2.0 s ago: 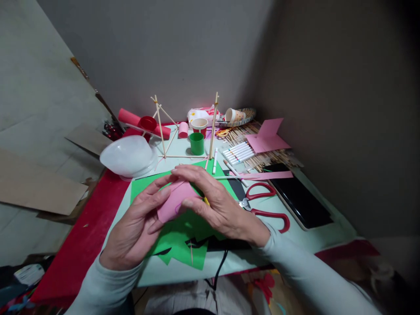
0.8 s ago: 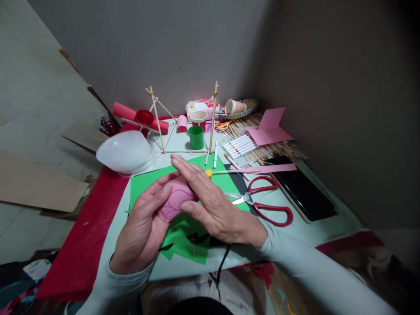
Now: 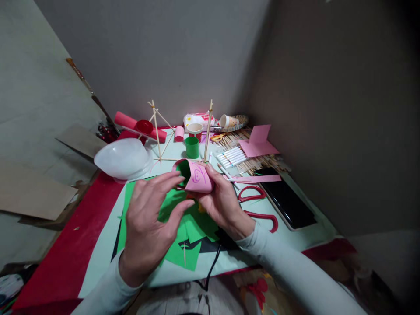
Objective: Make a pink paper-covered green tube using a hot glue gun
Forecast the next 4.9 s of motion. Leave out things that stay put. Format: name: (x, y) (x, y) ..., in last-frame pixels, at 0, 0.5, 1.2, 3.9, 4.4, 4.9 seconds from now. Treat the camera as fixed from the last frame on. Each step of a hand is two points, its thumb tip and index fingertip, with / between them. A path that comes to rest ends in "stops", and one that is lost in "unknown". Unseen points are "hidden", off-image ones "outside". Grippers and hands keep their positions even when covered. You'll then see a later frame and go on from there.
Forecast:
pink paper tube with purple drawing: (196, 177) (174, 192) (163, 206) hidden (161, 204) (165, 197)
green paper tube: (184, 172) (174, 190) (164, 196) hidden hidden hidden
left hand: (190, 199)/(189, 186) (180, 211)/(182, 221) (171, 218)/(156, 178) unknown
right hand: (205, 162)/(190, 165) (188, 223)/(179, 211) (167, 210)/(173, 211) (133, 203)/(133, 173) (175, 186)/(163, 193) (162, 187)/(163, 187)

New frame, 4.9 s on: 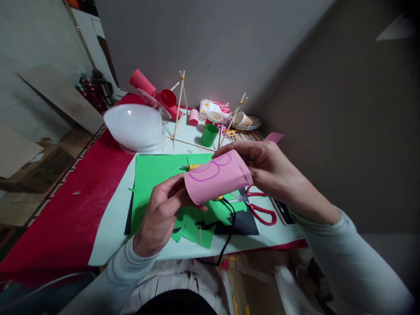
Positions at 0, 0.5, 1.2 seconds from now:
pink paper tube with purple drawing: (217, 178) (226, 178) (209, 189)
left hand: (202, 186)/(205, 176) (201, 186)/(205, 183) (189, 179)/(187, 157)

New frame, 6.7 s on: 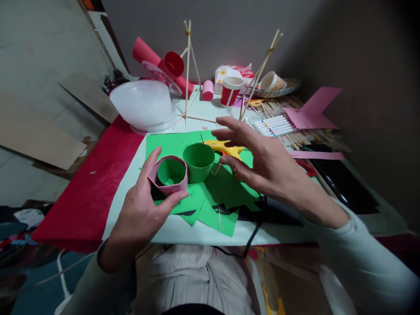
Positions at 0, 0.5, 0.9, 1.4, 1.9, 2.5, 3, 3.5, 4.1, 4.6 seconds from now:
pink paper tube with purple drawing: (170, 179) (167, 179) (155, 177) (133, 173) (121, 151) (145, 157) (161, 163) (158, 164) (167, 152) (206, 140)
green paper tube: (171, 173) (165, 174) (161, 174) (154, 173) (144, 172) (139, 145) (164, 146) (161, 149) (176, 143) (224, 129)
green paper tube: (198, 163) (198, 163) (198, 163) (199, 162) (212, 97) (204, 106) (204, 105) (213, 103) (216, 102) (216, 102)
right hand: (224, 158)/(211, 123) (216, 174)/(202, 142) (219, 174)/(205, 138) (207, 176)/(199, 165) (219, 102)/(218, 105) (203, 112)/(206, 104) (212, 111)/(209, 99) (213, 109)/(216, 99) (183, 164)/(181, 145) (228, 145)/(227, 151)

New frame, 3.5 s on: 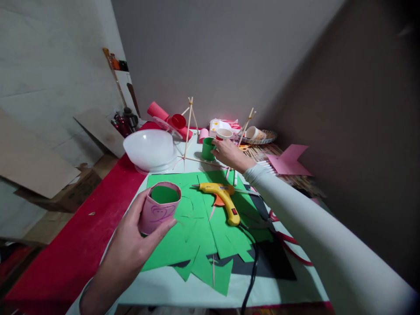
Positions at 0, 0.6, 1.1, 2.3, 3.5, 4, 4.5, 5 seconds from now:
pink paper tube with purple drawing: (159, 209) (171, 205) (203, 195) (212, 235) (209, 234) (210, 233) (209, 229) (204, 220)
green paper tube: (163, 195) (179, 197) (218, 186) (214, 212) (211, 212) (210, 213) (210, 211) (205, 207)
left hand: (173, 213)/(160, 192) (180, 212)/(167, 182) (179, 204)/(173, 198) (205, 216)/(208, 219) (214, 224)/(210, 234) (215, 227)/(207, 232) (211, 222)/(206, 229) (203, 217)/(207, 225)
right hand: (209, 153)/(211, 145) (185, 221)/(184, 203) (220, 205)/(219, 209) (224, 227)/(224, 232) (216, 238)/(216, 232) (214, 235)/(215, 233) (215, 235)/(214, 232) (216, 221)/(207, 223)

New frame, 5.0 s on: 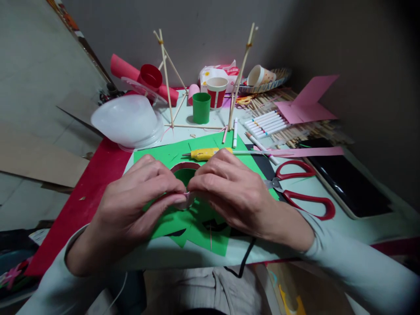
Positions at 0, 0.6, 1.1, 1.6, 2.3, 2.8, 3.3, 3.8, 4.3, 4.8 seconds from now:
pink paper tube with purple drawing: (184, 192) (179, 185) (179, 188) (178, 190) (155, 253) hidden hidden hidden hidden hidden
green paper tube: (184, 178) (180, 176) (180, 176) (180, 175) (167, 209) hidden hidden hidden hidden hidden
left hand: (184, 190)/(187, 199) (173, 189)/(180, 199) (174, 190)/(184, 192) (175, 188)/(182, 193) (152, 225)/(158, 251) unknown
right hand: (197, 193)/(190, 196) (188, 192)/(183, 194) (189, 200)/(187, 202) (189, 200)/(187, 199) unknown

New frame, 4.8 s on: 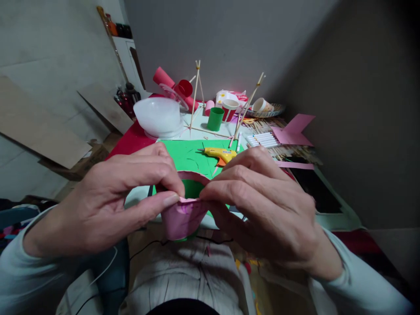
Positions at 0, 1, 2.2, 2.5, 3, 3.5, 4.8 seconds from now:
pink paper tube with purple drawing: (184, 213) (208, 159) (218, 158) stops
green paper tube: (191, 189) (209, 175) (217, 171) stops
left hand: (175, 188)/(175, 208) (209, 137)/(207, 151) (221, 150)/(219, 157) (223, 152)/(222, 158) (217, 147)/(219, 152) (222, 156)/(217, 159) (217, 145)/(218, 145)
right hand: (208, 197)/(204, 202) (226, 147)/(219, 154) (220, 153)/(222, 160) (221, 154)/(222, 161) (227, 152)/(224, 154) (225, 156)/(225, 160) (228, 146)/(226, 146)

